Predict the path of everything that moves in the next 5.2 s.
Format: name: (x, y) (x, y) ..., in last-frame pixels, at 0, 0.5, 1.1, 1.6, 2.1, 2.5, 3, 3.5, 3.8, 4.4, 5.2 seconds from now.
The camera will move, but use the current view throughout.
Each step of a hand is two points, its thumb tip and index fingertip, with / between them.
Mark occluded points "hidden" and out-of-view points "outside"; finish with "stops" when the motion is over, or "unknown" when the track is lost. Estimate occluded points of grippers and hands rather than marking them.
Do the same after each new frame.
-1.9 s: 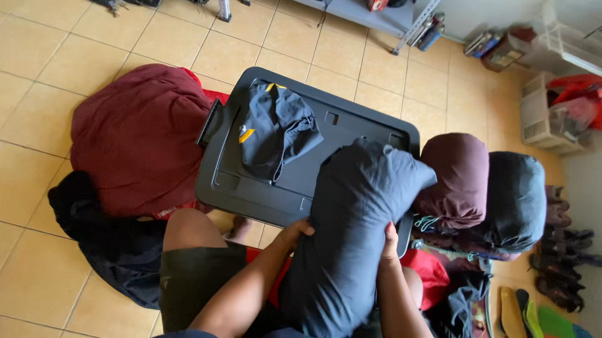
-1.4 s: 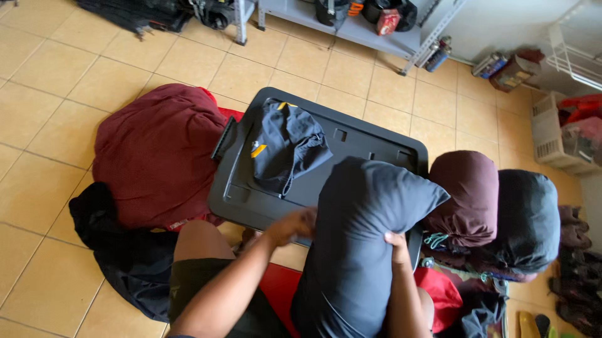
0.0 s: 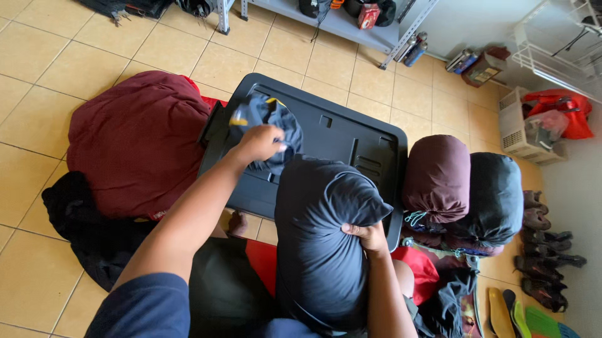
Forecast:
rolled blue-gray sleeping bag: (322, 241) (304, 242) (318, 241) (317, 247) (306, 250) (304, 262) (306, 262) (303, 262) (302, 269) (307, 254) (305, 265)
blue-gray stuff sack with yellow logo: (269, 130) (325, 149) (311, 147) (305, 140) (298, 157) (301, 162) (318, 166) (298, 163) (304, 160) (309, 160) (285, 165)
left hand: (287, 151)/(285, 146) (324, 181)/(331, 184) (276, 168)/(277, 159) (277, 186)/(283, 174) (297, 178)/(299, 180) (287, 195)/(288, 196) (312, 215)/(311, 216) (308, 214)/(298, 209) (332, 227)/(331, 227) (297, 221)/(283, 226) (304, 218)/(294, 227)
right hand: (342, 231)/(353, 208) (313, 235)/(320, 186) (336, 227)/(348, 196) (327, 217)/(350, 193) (308, 212)/(336, 192) (301, 214)/(329, 194) (310, 211)/(335, 193) (304, 207)/(329, 194) (315, 210)/(337, 192) (329, 198)/(349, 184) (317, 209)/(321, 211)

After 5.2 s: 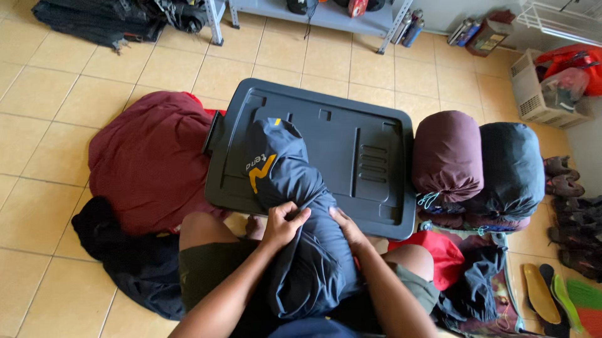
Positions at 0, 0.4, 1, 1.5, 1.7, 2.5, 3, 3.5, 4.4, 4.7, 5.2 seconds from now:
rolled blue-gray sleeping bag: (315, 261) (323, 199) (316, 216) (319, 226) (309, 220) (307, 218) (293, 222) (289, 227) (288, 214) (317, 210) (307, 222)
blue-gray stuff sack with yellow logo: (284, 164) (315, 124) (307, 124) (305, 131) (302, 132) (311, 130) (300, 134) (295, 129) (288, 127) (284, 127) (279, 131)
left hand: (310, 215)/(300, 225) (311, 173)/(307, 174) (312, 165)/(306, 167) (327, 174)/(324, 177) (304, 175)/(302, 178) (298, 182)/(293, 168) (293, 170)/(288, 171) (298, 180)/(297, 172) (277, 158)/(278, 163) (285, 177)/(275, 173) (296, 191)/(293, 196)
right hand: (320, 204)/(326, 205) (328, 171)/(348, 155) (306, 180)/(318, 165) (302, 206)/(317, 180) (314, 197)/(318, 185) (304, 189)/(331, 173) (288, 203)/(310, 177) (280, 203)/(307, 185) (293, 194)/(316, 168) (306, 175)/(317, 164) (311, 183)/(318, 179)

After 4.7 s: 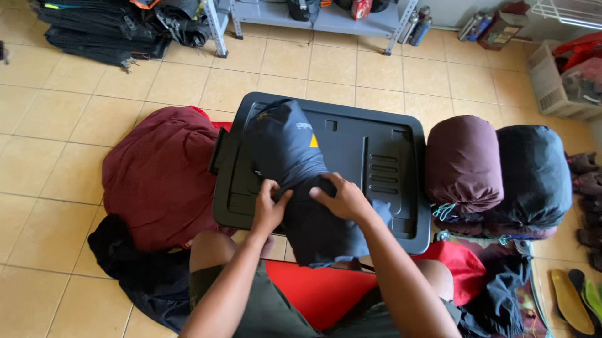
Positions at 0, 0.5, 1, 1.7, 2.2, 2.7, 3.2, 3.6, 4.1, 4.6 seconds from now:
rolled blue-gray sleeping bag: (325, 230) (314, 242) (314, 246) (331, 245) (322, 251) (327, 225) (326, 229) (323, 234) (325, 233) (323, 239)
blue-gray stuff sack with yellow logo: (286, 146) (282, 149) (282, 152) (300, 155) (286, 164) (316, 144) (304, 151) (301, 152) (305, 156) (308, 151)
left hand: (290, 196)/(279, 191) (301, 211)/(298, 216) (295, 205)/(286, 219) (320, 222)/(310, 223) (320, 215)/(314, 224) (319, 204)/(309, 202) (321, 219)/(309, 220) (330, 212)/(325, 213) (323, 218)/(309, 223) (322, 207)/(316, 209)
right hand: (311, 196)/(322, 182) (318, 200)/(325, 195) (312, 208)/(322, 200) (332, 206)/(343, 193) (315, 214)/(333, 185) (333, 202)/(342, 177) (332, 207)/(333, 184) (339, 207)/(338, 190) (331, 208)/(343, 189) (325, 217)/(330, 202)

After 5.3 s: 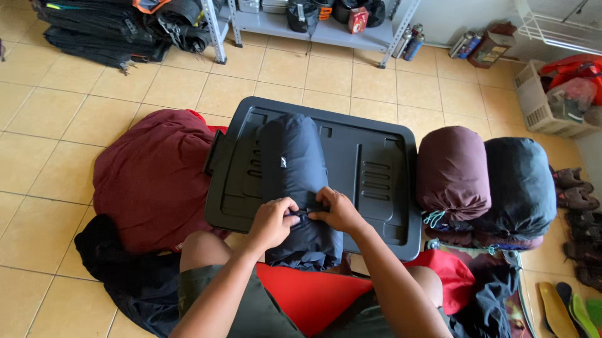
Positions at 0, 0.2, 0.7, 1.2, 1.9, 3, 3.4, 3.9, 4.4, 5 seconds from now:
rolled blue-gray sleeping bag: (305, 244) (305, 250) (307, 251) (314, 235) (335, 235) (323, 234) (321, 236) (324, 233) (344, 234) (333, 239)
blue-gray stuff sack with yellow logo: (293, 164) (297, 167) (298, 175) (314, 164) (312, 159) (304, 158) (300, 159) (302, 164) (320, 160) (310, 171)
left hand: (299, 225)/(297, 216) (303, 245)/(289, 219) (292, 236)/(290, 236) (289, 226)/(284, 216) (329, 227)/(320, 218) (313, 218)/(308, 225) (318, 215)/(313, 220) (310, 222)/(304, 228) (336, 213)/(333, 211) (323, 237)/(313, 236)
right hand: (310, 223)/(319, 204) (315, 233)/(322, 213) (330, 230)/(332, 228) (331, 218)/(332, 210) (334, 216)/(343, 212) (334, 213)/(341, 203) (327, 218)/(331, 206) (335, 212)/(344, 191) (342, 225)/(359, 186) (347, 240)/(346, 202)

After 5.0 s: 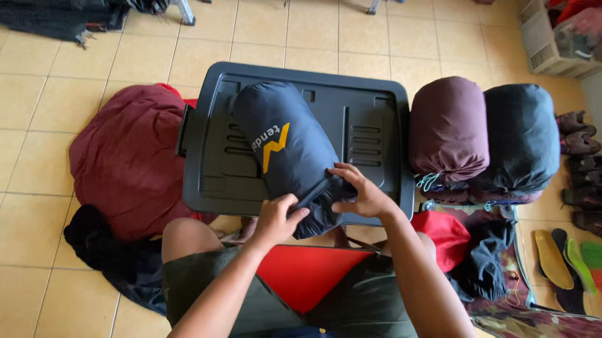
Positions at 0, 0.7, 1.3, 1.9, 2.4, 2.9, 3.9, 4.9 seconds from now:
rolled blue-gray sleeping bag: (318, 216) (315, 216) (316, 213) (323, 214) (305, 210) (317, 214) (327, 214) (332, 216)
blue-gray stuff sack with yellow logo: (288, 145) (285, 147) (306, 141) (305, 140) (300, 140) (298, 140) (301, 141) (297, 139)
left hand: (307, 215)/(298, 213) (306, 226)/(301, 221) (299, 214)/(286, 215) (315, 221)/(309, 221) (282, 211)/(276, 209) (310, 205)/(306, 204) (313, 209)/(311, 194) (322, 203)/(326, 199)
right hand: (333, 215)/(330, 175) (326, 199)/(324, 195) (323, 207)/(330, 173) (338, 196)/(337, 191) (334, 206)/(339, 182) (311, 205)/(336, 165) (327, 206)/(337, 194) (327, 208)/(334, 196)

